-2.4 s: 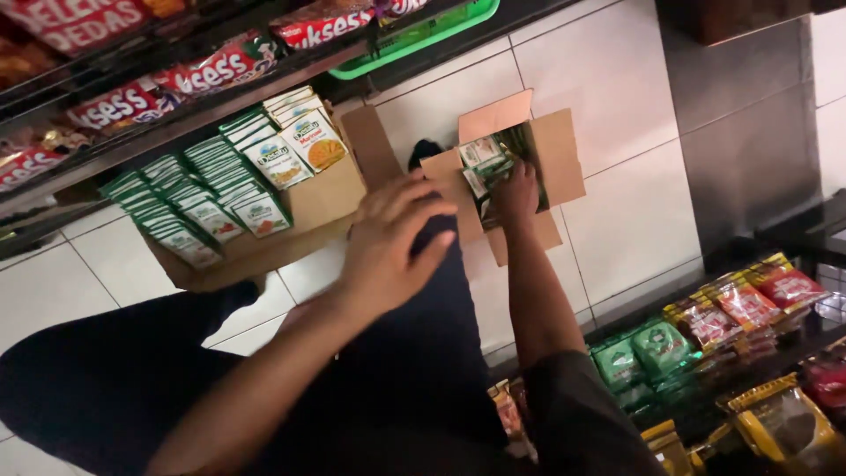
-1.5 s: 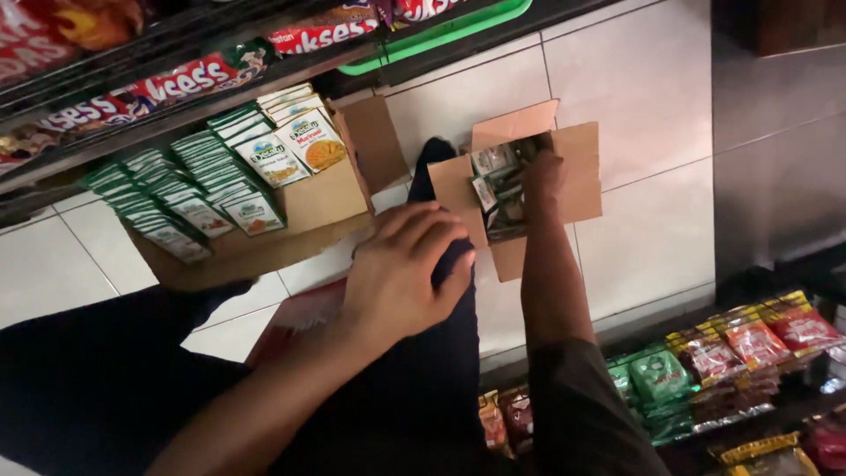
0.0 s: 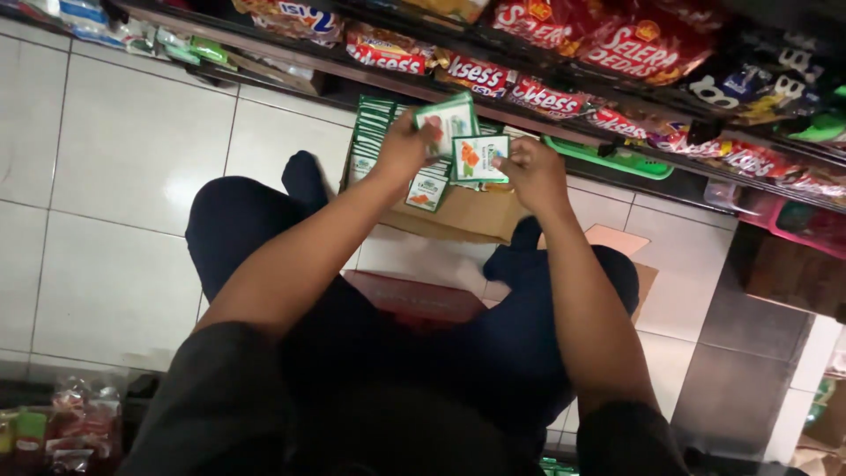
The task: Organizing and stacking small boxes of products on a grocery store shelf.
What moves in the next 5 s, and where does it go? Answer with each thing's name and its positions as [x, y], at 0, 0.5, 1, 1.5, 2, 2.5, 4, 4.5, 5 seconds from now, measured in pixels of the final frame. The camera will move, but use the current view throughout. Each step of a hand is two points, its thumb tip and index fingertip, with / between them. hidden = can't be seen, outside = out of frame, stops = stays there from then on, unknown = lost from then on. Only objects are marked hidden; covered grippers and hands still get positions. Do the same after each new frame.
bunch of green and white spice sachets: [447, 122] [451, 112] [456, 111] [450, 98] [461, 107] [443, 96] [436, 82] [458, 95] [460, 101]
green and white spice sachet: [480, 159] [438, 194] [426, 196] [424, 192] [424, 192] [424, 192] hidden hidden hidden
green and white spice sachet: hidden hidden hidden hidden hidden [449, 175] [424, 194] hidden hidden
green and white spice sachet: hidden hidden hidden hidden hidden hidden [460, 134] [432, 197] [430, 199]
left hand: [437, 120]/[436, 119] [442, 110]/[439, 102] [448, 108]/[446, 103] [440, 101]/[436, 89] [449, 107]/[442, 90] [437, 99]/[434, 85] [430, 85]/[424, 76] [451, 108]/[447, 96] [453, 115]/[448, 103]
right hand: [495, 162]/[505, 156] [460, 192]/[448, 189] [440, 193]/[441, 194] [490, 148]/[482, 139] [490, 138]/[495, 133] [470, 179]/[467, 169] [485, 142]/[488, 135] [452, 201]/[443, 198] [456, 195]/[450, 186]

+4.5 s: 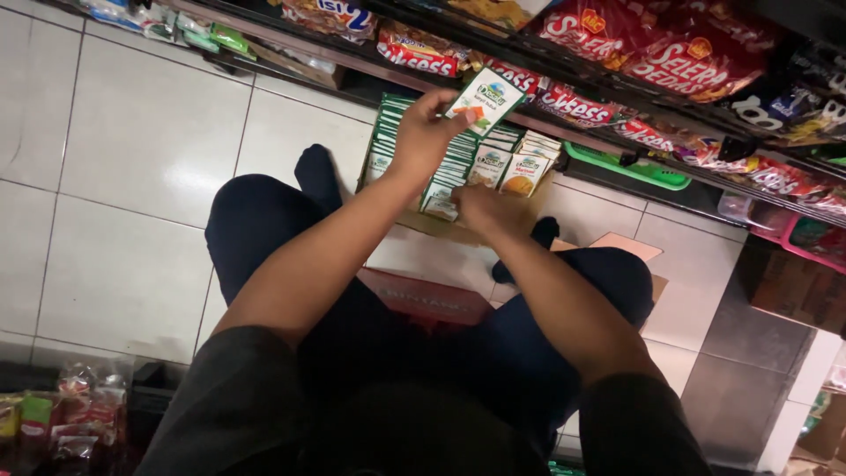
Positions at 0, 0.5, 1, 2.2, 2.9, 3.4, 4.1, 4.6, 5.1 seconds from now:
bunch of green and white spice sachets: [484, 102] [485, 108] [478, 148] [442, 203] [429, 189] stops
left hand: [474, 114]/[470, 102] [476, 122]/[470, 109] [467, 158]/[455, 144] [422, 229]/[418, 210] [437, 234]/[433, 213] [437, 235]/[424, 205] [442, 232]/[429, 209] [439, 229]/[429, 214] [466, 235]/[463, 218]
right hand: [462, 205]/[453, 201] [467, 199]/[460, 190] [487, 157]/[496, 143] [430, 220]/[438, 198] [450, 200]/[457, 187] [454, 209]/[472, 206] [454, 210]/[459, 188] [452, 201]/[457, 191] [647, 249]/[635, 209]

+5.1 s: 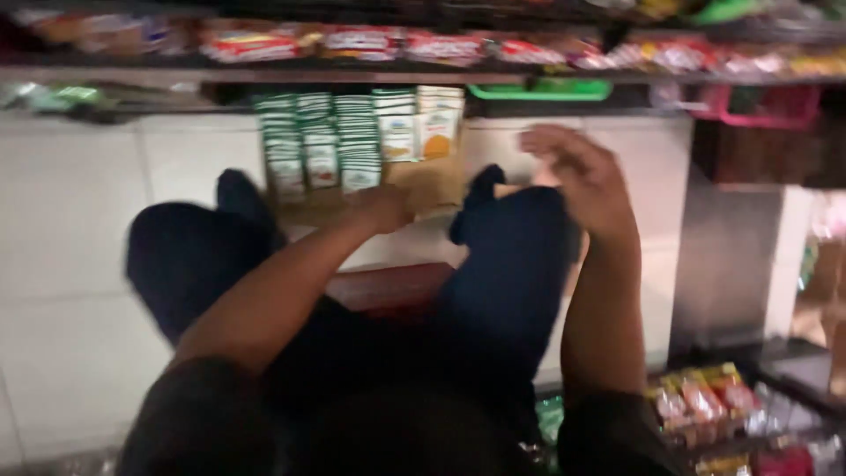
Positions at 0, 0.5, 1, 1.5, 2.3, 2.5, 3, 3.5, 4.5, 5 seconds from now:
bunch of green and white spice sachets: hidden hidden hidden hidden [621, 190] [617, 172] [385, 181] [321, 136] [316, 124] [312, 119]
green and white spice sachet: hidden hidden hidden hidden hidden hidden [422, 168] [424, 148] hidden hidden
left hand: [411, 217]/[405, 201] [612, 226]/[618, 199] [615, 203]/[605, 187] [620, 202]/[609, 182] [621, 229]/[628, 147] [606, 240]/[603, 118] [387, 197]/[387, 175] [316, 153]/[324, 144] [313, 140]/[319, 120] [308, 137]/[316, 125]
right hand: [561, 172]/[534, 137] [541, 246]/[539, 250] [534, 214]/[543, 190] [527, 207]/[533, 187] [633, 199]/[620, 199] [623, 193]/[599, 195] [415, 191]/[427, 152] [438, 147]/[437, 145] [323, 210]/[328, 198] [372, 130]/[365, 127]

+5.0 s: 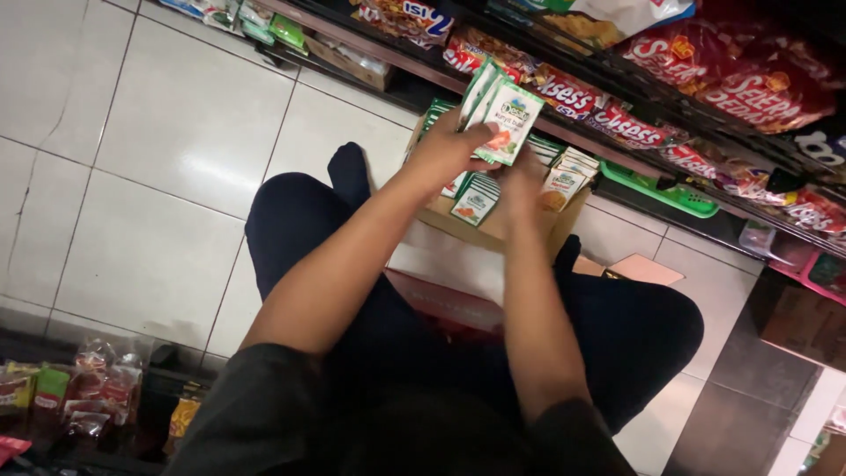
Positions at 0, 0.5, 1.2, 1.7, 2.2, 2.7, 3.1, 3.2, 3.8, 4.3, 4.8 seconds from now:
bunch of green and white spice sachets: [501, 114] [512, 119] [509, 118] [513, 118] [514, 120] [514, 130] [512, 120] [505, 118] [508, 117] [512, 117] [517, 119]
green and white spice sachet: hidden [537, 172] [476, 213] [478, 208] [481, 206] [483, 206] [483, 206] [483, 206] hidden hidden hidden
green and white spice sachet: hidden hidden hidden hidden hidden hidden [529, 170] [521, 176] [466, 190] [478, 210] [481, 205]
left hand: [492, 127]/[496, 120] [505, 130]/[506, 124] [505, 125]/[508, 120] [508, 127]/[511, 120] [508, 129]/[511, 120] [510, 139]/[510, 133] [506, 134]/[506, 132] [499, 130]/[498, 128] [509, 126]/[505, 113] [510, 121]/[507, 119] [515, 123]/[510, 123]
right hand: [518, 145]/[508, 139] [547, 174]/[559, 161] [487, 222]/[494, 210] [462, 222]/[462, 218] [463, 225]/[462, 217] [505, 182]/[487, 197] [521, 181]/[525, 170] [519, 188]/[521, 177] [470, 203]/[474, 193] [483, 222]/[488, 207] [475, 218]/[474, 214]

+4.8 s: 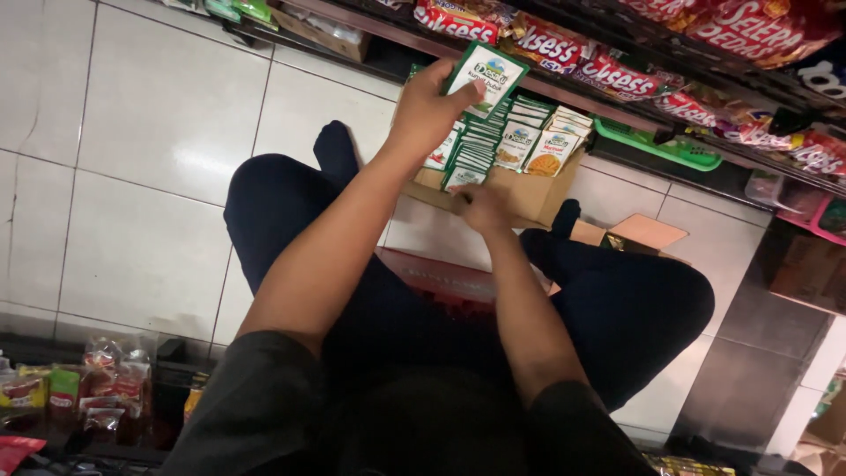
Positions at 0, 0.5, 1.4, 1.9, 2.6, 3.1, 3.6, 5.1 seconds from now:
bunch of green and white spice sachets: [485, 81] [486, 83] [487, 154] [461, 188] [459, 182] [464, 185] [467, 181] [444, 182]
left hand: [483, 85]/[479, 86] [484, 86]/[482, 82] [484, 128]/[476, 106] [485, 127]/[476, 108] [484, 128]/[475, 109] [485, 127]/[477, 109] [490, 128]/[480, 111] [688, 304]/[698, 289]
right hand: [462, 193]/[461, 190] [453, 195]/[454, 181] [489, 164]/[500, 156] [467, 196]/[470, 184] [471, 191]/[479, 174] [489, 174]/[481, 171] [447, 197]/[451, 193] [614, 300]/[617, 300]

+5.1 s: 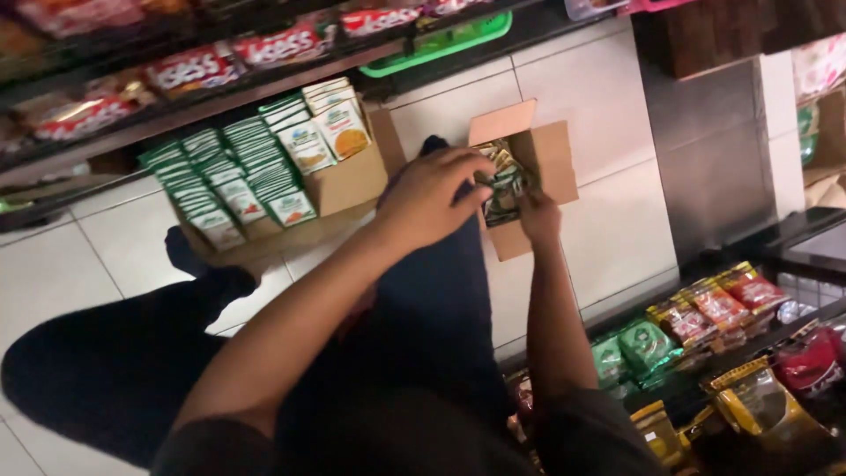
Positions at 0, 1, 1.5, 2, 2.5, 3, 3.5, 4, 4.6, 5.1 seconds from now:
bunch of green and white spice sachets: hidden [496, 165] [448, 144] [215, 191] [197, 169] [151, 167] [172, 160] [175, 160] [155, 148] [152, 158]
green and white spice sachet: hidden hidden hidden hidden [246, 164] [284, 196] [294, 214] [297, 216] [253, 238] hidden
green and white spice sachet: hidden hidden hidden hidden hidden hidden hidden hidden [233, 170] [265, 235]
left hand: [487, 194]/[488, 172] [507, 170]/[483, 163] [379, 144]/[423, 122] [202, 203]/[187, 164] [193, 182]/[200, 171] [142, 175]/[143, 164] [162, 167]/[164, 154] [166, 168]/[167, 156] [168, 166]/[164, 152] [159, 167]/[147, 156]
right hand: [519, 194]/[525, 190] [482, 176]/[485, 175] [492, 142]/[488, 115] [265, 175]/[251, 138] [254, 181]/[257, 170] [298, 191]/[292, 183] [300, 214]/[305, 211] [298, 204]/[302, 197] [251, 170]/[260, 161] [271, 226]/[265, 225]

